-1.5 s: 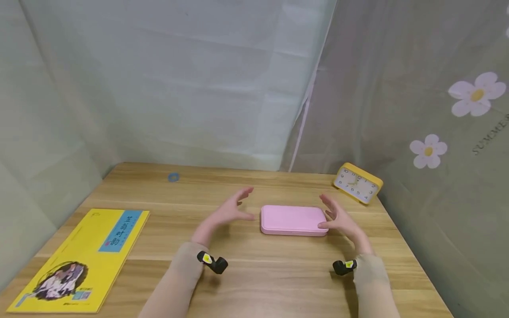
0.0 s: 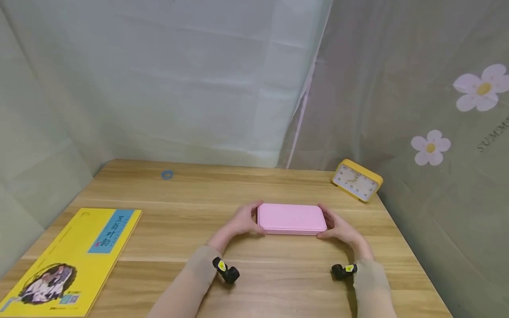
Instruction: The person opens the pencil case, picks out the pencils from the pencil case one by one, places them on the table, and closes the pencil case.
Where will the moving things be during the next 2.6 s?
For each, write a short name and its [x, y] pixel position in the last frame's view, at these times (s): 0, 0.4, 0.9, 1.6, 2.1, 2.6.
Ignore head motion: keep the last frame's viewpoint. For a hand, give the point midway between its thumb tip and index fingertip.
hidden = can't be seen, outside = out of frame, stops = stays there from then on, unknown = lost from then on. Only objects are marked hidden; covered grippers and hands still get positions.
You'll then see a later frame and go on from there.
pink pencil case: [291, 218] [291, 218] [292, 218] [290, 217] [291, 211] [289, 207]
left hand: [256, 217] [256, 216] [256, 214] [260, 202] [258, 184] [252, 187]

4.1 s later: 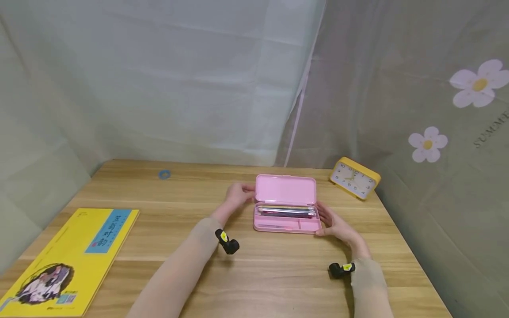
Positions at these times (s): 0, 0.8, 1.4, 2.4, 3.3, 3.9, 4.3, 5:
black pencil: hidden hidden hidden hidden [285, 209] [253, 204] [231, 197] [217, 204]
left hand: [247, 192] [258, 213] [258, 214] [259, 215] [255, 211] [223, 201] [203, 197] [189, 203]

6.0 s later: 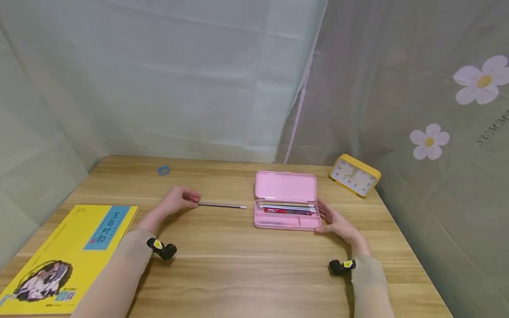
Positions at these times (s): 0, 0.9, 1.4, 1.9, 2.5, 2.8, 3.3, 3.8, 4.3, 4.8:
left hand: [189, 201] [218, 185] [250, 195] [260, 203] stops

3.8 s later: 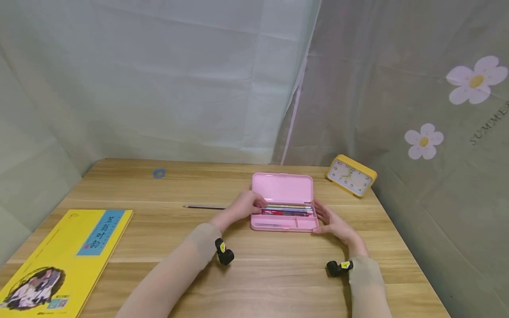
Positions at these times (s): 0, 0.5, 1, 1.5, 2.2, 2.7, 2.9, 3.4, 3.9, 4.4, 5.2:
purple pencil: hidden [283, 210] [281, 209] [267, 207] [221, 192] [204, 202] [205, 205] [209, 212] stops
left hand: [256, 208] [256, 208] [255, 207] [240, 200] [193, 189] [171, 198] [172, 203] [179, 207] [181, 208] [181, 210] [180, 201]

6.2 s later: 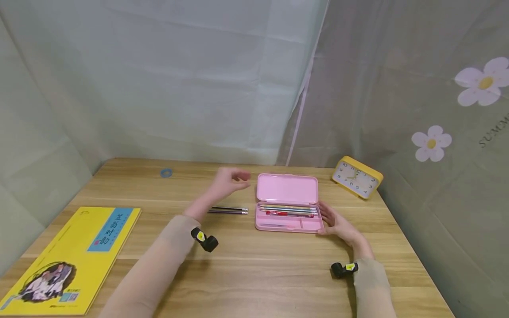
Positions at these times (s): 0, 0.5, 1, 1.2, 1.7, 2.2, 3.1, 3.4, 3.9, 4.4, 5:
left hand: [242, 180] [261, 185] [264, 197] [263, 202] [263, 207] stops

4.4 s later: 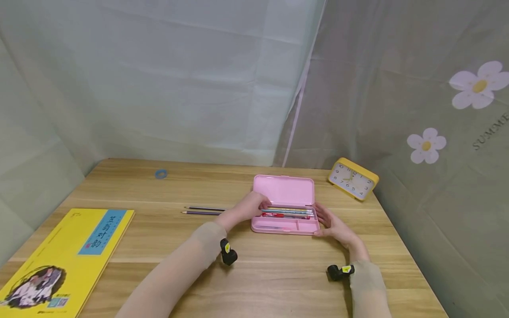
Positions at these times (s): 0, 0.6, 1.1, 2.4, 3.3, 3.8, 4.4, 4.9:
light blue pencil: [284, 211] [283, 211] [283, 210] [249, 188] [209, 197] [209, 206] [211, 213] [211, 215]
left hand: [258, 209] [260, 209] [260, 208] [221, 187] [177, 195] [177, 204] [182, 210] [182, 213]

